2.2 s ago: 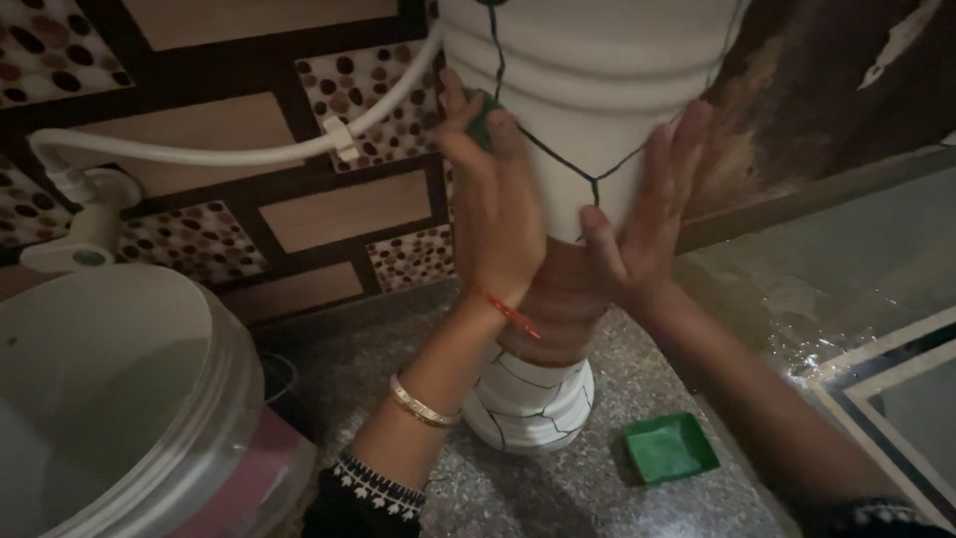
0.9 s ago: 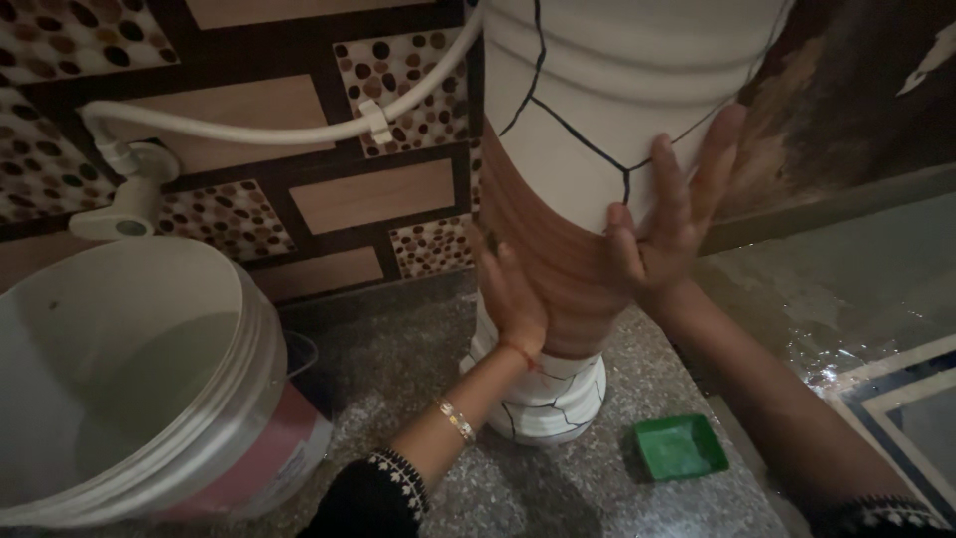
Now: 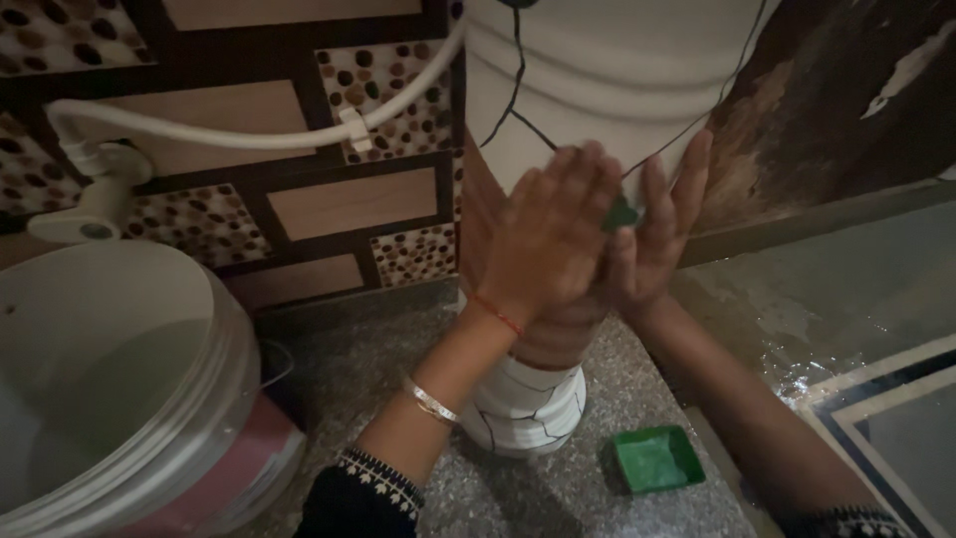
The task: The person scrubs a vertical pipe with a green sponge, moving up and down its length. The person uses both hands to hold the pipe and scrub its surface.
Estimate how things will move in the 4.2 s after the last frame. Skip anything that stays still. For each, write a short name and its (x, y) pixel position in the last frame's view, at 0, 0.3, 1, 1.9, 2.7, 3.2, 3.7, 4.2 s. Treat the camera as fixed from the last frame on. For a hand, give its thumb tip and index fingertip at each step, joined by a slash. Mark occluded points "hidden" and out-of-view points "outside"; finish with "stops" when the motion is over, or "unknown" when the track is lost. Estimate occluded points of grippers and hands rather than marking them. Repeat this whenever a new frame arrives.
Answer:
green scrubbing sponge: (611, 211) (512, 141) hidden (550, 127) (571, 238) (560, 170) (591, 207) (493, 163)
left hand: (608, 222)/(607, 149) (557, 161)/(478, 90) (476, 275)/(451, 267) (612, 188)/(510, 93) (592, 306)/(605, 207) (692, 298)/(706, 163) (633, 279)/(635, 194) (530, 183)/(464, 124)
right hand: (626, 229)/(655, 159) (607, 222)/(650, 162) (598, 221)/(642, 162) (615, 240)/(644, 165) (620, 251)/(643, 176) (651, 236)/(671, 175) (644, 250)/(692, 172) (635, 241)/(690, 180)

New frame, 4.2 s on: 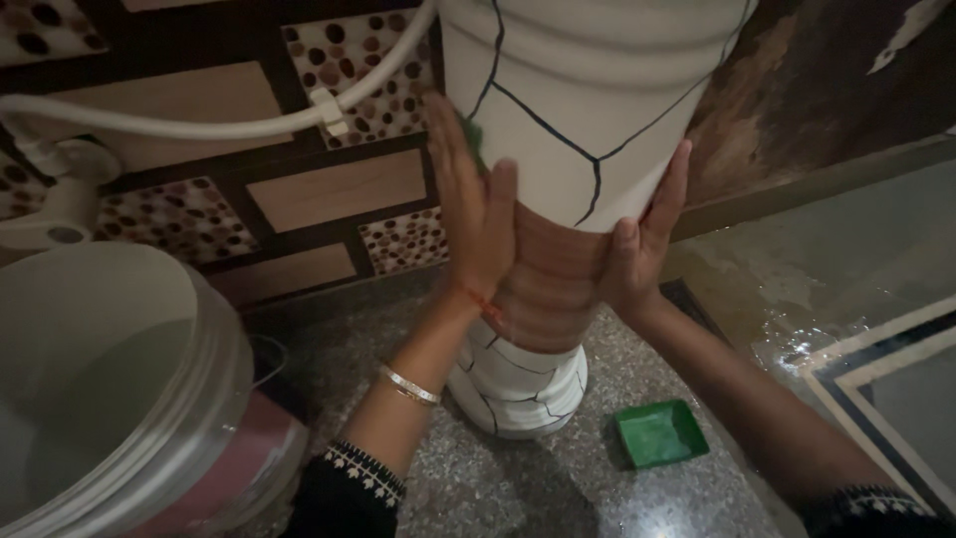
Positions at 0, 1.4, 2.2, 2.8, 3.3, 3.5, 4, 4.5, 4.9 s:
green scrubbing sponge: (472, 140) hidden (594, 227) (635, 201) hidden hidden hidden hidden hidden
left hand: (512, 161)/(439, 99) (467, 172)/(427, 138) (682, 321)/(636, 189) (584, 234)/(544, 121) (591, 217)/(539, 137) (589, 218)/(534, 140) (588, 220)/(525, 143) (591, 230)/(525, 157) (604, 235)/(542, 166)
right hand: (628, 220)/(686, 151) (629, 219)/(681, 150) (653, 220)/(688, 140) (624, 204)/(674, 131) (633, 204)/(595, 202) (696, 122)/(664, 93) (716, 23)/(661, 5) (605, 170)/(567, 175) (648, 190)/(600, 184)

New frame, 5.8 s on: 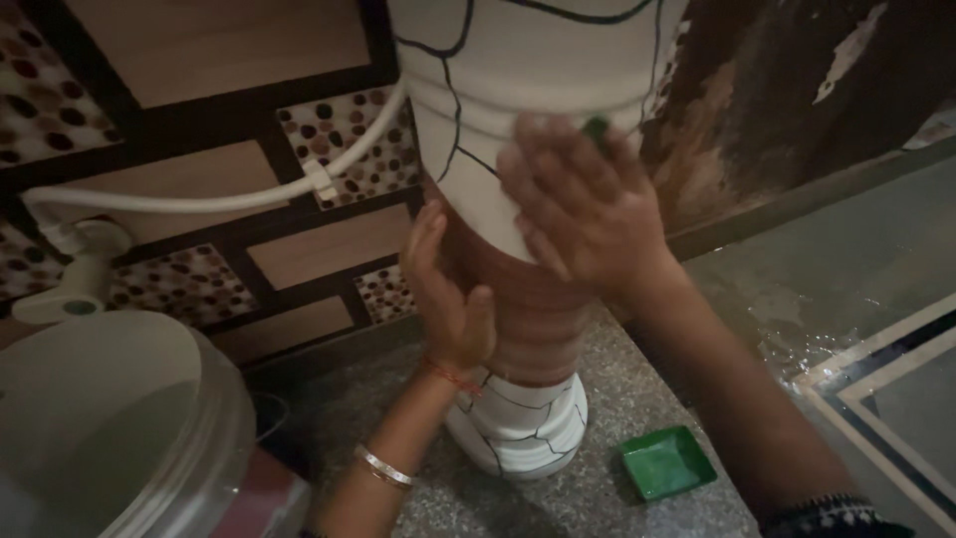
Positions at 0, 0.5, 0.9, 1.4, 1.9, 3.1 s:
green scrubbing sponge: (592, 140) (536, 182) (429, 136) (427, 113) (427, 192) (573, 213)
left hand: (487, 290)/(440, 217) (578, 270)/(512, 164) (507, 191)/(409, 124) (510, 139)/(404, 100) (519, 229)/(411, 190) (598, 330)/(545, 185)
right hand: (521, 216)/(502, 164) (563, 201)/(658, 132) (567, 196)/(651, 121) (567, 192)/(635, 117) (555, 196)/(605, 120) (583, 232)/(611, 220)

